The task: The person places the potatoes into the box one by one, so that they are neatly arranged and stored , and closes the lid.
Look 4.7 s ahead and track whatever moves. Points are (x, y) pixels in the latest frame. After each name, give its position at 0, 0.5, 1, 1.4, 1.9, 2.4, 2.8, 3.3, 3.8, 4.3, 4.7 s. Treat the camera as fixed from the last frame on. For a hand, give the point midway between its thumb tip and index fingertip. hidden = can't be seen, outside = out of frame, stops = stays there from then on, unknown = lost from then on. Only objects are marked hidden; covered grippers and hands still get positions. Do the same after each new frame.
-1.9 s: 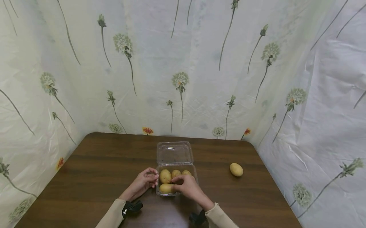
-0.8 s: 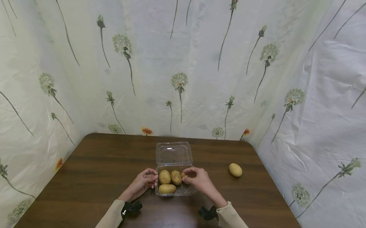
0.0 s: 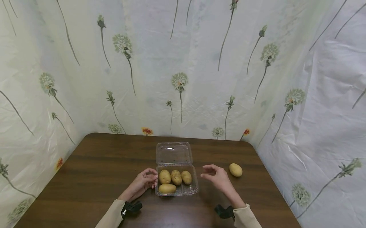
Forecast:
right hand: (208, 169) (220, 167) (232, 164) (239, 163) (243, 164) (243, 165) (242, 166) stops

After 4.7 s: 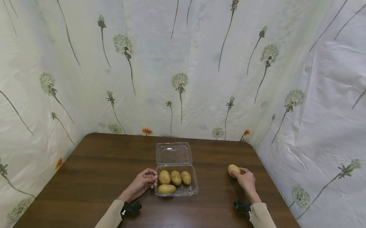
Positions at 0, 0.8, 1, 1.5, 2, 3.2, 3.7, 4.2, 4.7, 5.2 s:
pale yellow oval potato: (234, 170) (227, 169) (226, 168) (218, 168) (210, 168) (193, 175) (188, 178) (185, 184) (184, 185) (183, 188)
right hand: (240, 168) (234, 167) (232, 166) (225, 164) (216, 165) (198, 172) (194, 175) (192, 180) stops

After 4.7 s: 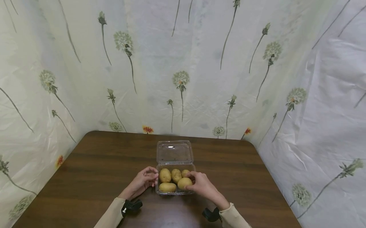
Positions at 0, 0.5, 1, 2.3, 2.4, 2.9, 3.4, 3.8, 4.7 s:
right hand: (192, 180) (192, 181) (194, 180) (193, 178) (193, 177) (194, 172) (198, 164) (202, 155) (205, 147)

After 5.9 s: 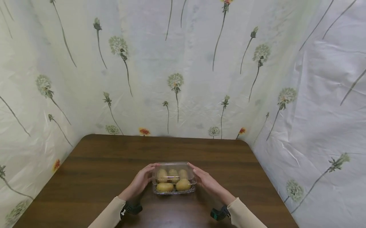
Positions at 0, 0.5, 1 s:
left hand: (165, 163) (164, 174) (163, 181)
right hand: (198, 165) (199, 174) (200, 181)

